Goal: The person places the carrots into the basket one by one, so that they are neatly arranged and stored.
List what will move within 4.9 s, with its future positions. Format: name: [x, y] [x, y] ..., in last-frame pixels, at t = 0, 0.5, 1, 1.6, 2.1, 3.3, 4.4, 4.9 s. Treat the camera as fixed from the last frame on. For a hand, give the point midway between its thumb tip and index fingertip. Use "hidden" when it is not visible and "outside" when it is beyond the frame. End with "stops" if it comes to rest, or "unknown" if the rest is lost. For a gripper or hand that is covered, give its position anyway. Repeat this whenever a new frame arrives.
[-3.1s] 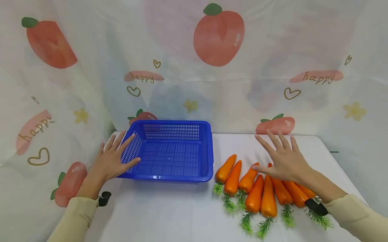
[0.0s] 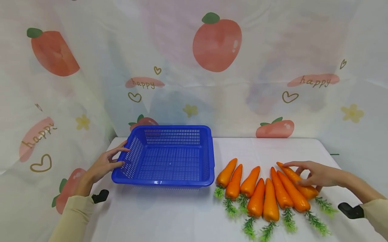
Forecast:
orange carrot with green leaves: [300, 182] [299, 163] [294, 151] [269, 143] [233, 135] [154, 154] [145, 160] [145, 160]
right hand: [294, 174] [296, 155] [293, 143] [269, 136] [232, 128] [156, 148] [148, 153] [148, 153]

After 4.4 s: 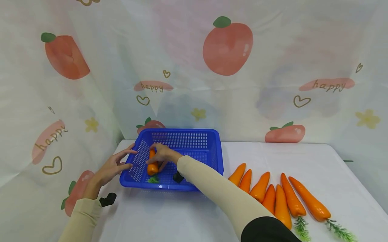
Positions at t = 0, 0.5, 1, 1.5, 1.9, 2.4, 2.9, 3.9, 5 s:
right hand: [156, 156] [156, 156] [156, 155] [166, 149] [188, 146] [227, 145] [268, 156] [306, 182] [308, 192]

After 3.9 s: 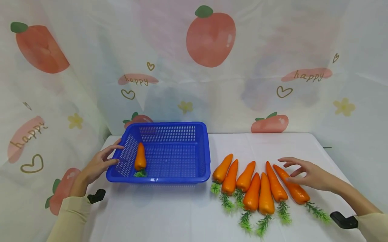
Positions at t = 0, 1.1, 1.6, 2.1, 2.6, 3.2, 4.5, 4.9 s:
orange carrot with green leaves: [292, 186] [291, 185] [292, 185] [297, 178] [301, 156] [285, 141] [188, 134] [167, 142]
right hand: [288, 170] [289, 179] [289, 178] [293, 170] [299, 147] [283, 134] [187, 129] [167, 136]

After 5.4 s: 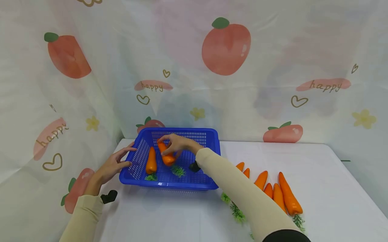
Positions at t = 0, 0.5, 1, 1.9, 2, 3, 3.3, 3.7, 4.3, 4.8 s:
orange carrot with green leaves: [166, 154] [162, 159] [159, 159] stops
right hand: [167, 149] [163, 153] [162, 154] [161, 154] [162, 154] [167, 151] [177, 151] [196, 152] [232, 156] [260, 162]

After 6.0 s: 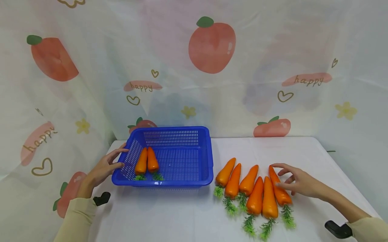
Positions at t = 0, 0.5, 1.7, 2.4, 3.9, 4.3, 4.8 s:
orange carrot with green leaves: [279, 188] [280, 188] [280, 188] [283, 183] [252, 146] [230, 136] [201, 137]
right hand: [280, 176] [280, 180] [278, 181] [280, 175] [252, 141] [231, 133] [201, 134]

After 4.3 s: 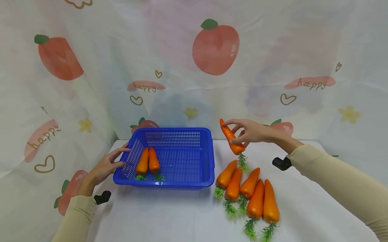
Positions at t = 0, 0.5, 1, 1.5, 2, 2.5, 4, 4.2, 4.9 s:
orange carrot with green leaves: [232, 138] [203, 138] [181, 142] [168, 151] [165, 156] [162, 159] stops
right hand: [233, 134] [203, 135] [181, 138] [168, 147] [166, 151] [163, 155] [169, 151] [174, 152] [209, 156]

